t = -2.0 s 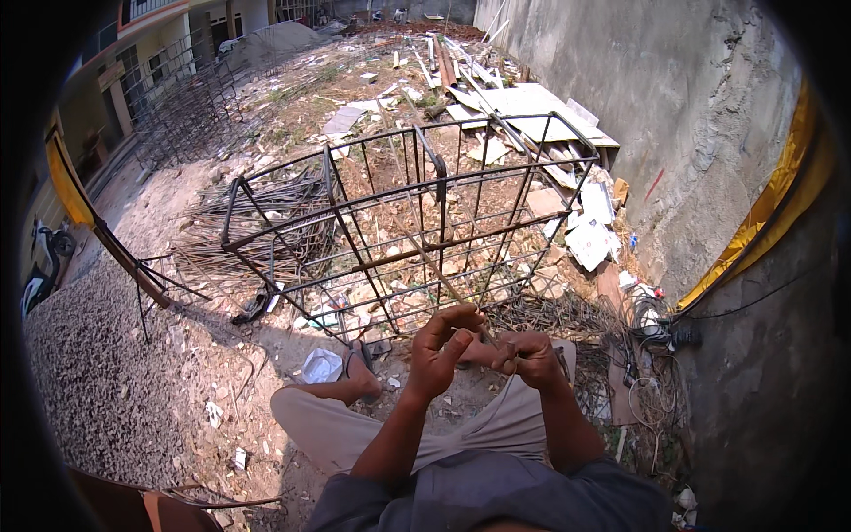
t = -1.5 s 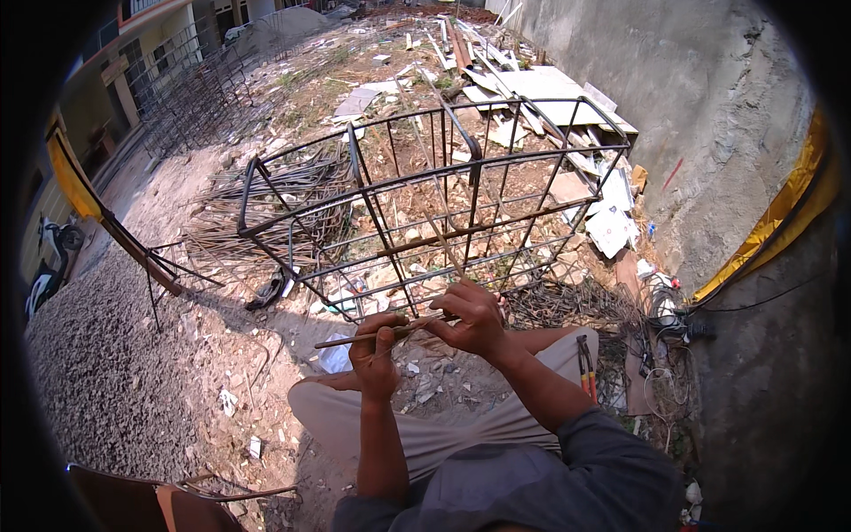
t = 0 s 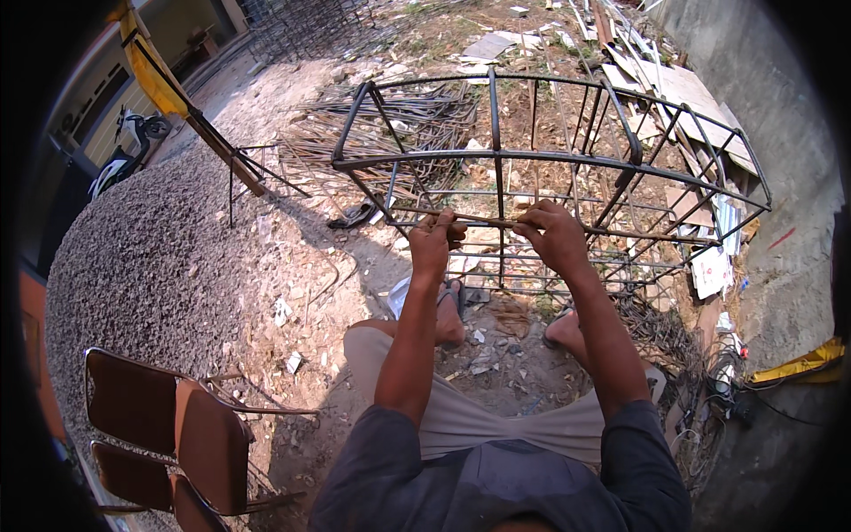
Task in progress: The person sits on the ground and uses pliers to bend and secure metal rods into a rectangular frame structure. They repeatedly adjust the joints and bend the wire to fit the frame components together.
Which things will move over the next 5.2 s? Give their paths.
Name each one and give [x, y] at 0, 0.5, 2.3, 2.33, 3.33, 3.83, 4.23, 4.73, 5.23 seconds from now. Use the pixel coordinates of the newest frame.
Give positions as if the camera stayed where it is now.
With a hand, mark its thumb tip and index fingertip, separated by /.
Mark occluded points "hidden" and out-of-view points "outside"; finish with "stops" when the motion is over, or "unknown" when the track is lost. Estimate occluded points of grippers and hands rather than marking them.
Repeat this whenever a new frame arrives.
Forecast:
left hand: [447, 209]/[454, 217] [457, 220]/[453, 222] [474, 227]/[465, 221] [474, 227]/[465, 221] [472, 225]/[461, 219] [473, 226]/[463, 222] [476, 227]/[463, 224] [487, 226]/[456, 228] [494, 228]/[473, 232]
right hand: [517, 227]/[523, 223] [517, 226]/[526, 222] [512, 226]/[537, 207] [512, 227]/[537, 207] [505, 227]/[537, 205] stops

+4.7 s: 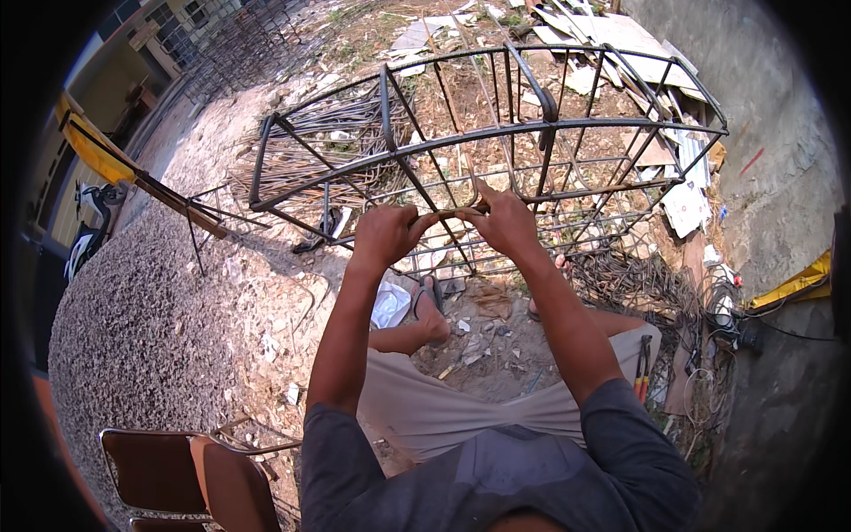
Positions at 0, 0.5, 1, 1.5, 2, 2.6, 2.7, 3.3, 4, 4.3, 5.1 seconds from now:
rusty rebar rod with bent ends: [452, 114] [453, 117] [452, 125] [455, 125] [455, 122] [501, 117] [498, 119] [485, 112] stops
thin tie wire: hidden hidden hidden [490, 291] [476, 238] [513, 209] [510, 214] [500, 203] [496, 201] [493, 198] [488, 209]
left hand: [434, 221]/[405, 230] [442, 221]/[425, 229] [441, 219]/[422, 233] [446, 216]/[444, 212] [448, 217]/[449, 219] [496, 204]/[491, 204] [494, 207]/[488, 208] [483, 206]/[477, 209] [494, 206]/[474, 208] [489, 205]/[473, 207] [487, 206]/[486, 200]
right hand: [455, 214]/[477, 181] [456, 216]/[478, 181] [479, 235]/[492, 221] [486, 296]/[480, 295] [484, 239]/[478, 229] [528, 199]/[497, 214] [522, 208]/[501, 221] [514, 188]/[496, 189] [504, 184]/[493, 193] [504, 175]/[492, 186] [490, 216]/[489, 207]

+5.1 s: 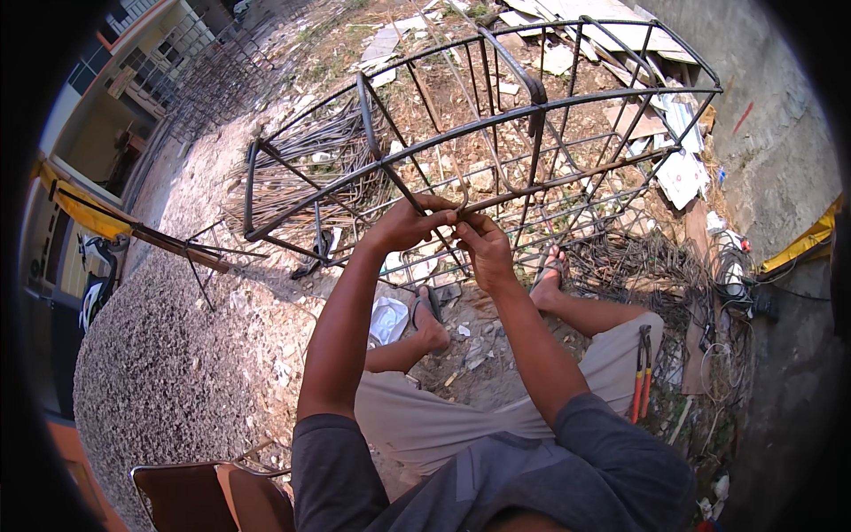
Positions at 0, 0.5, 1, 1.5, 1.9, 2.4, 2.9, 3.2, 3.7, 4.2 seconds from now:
right hand: [460, 226]/[460, 215] [461, 221]/[462, 220] [460, 217]/[458, 214] [471, 196]/[457, 192] [464, 187]/[450, 198] [453, 204]/[449, 217] [461, 211]/[456, 219] [471, 236]/[472, 243] [474, 204]/[478, 205] [460, 229]/[460, 242]

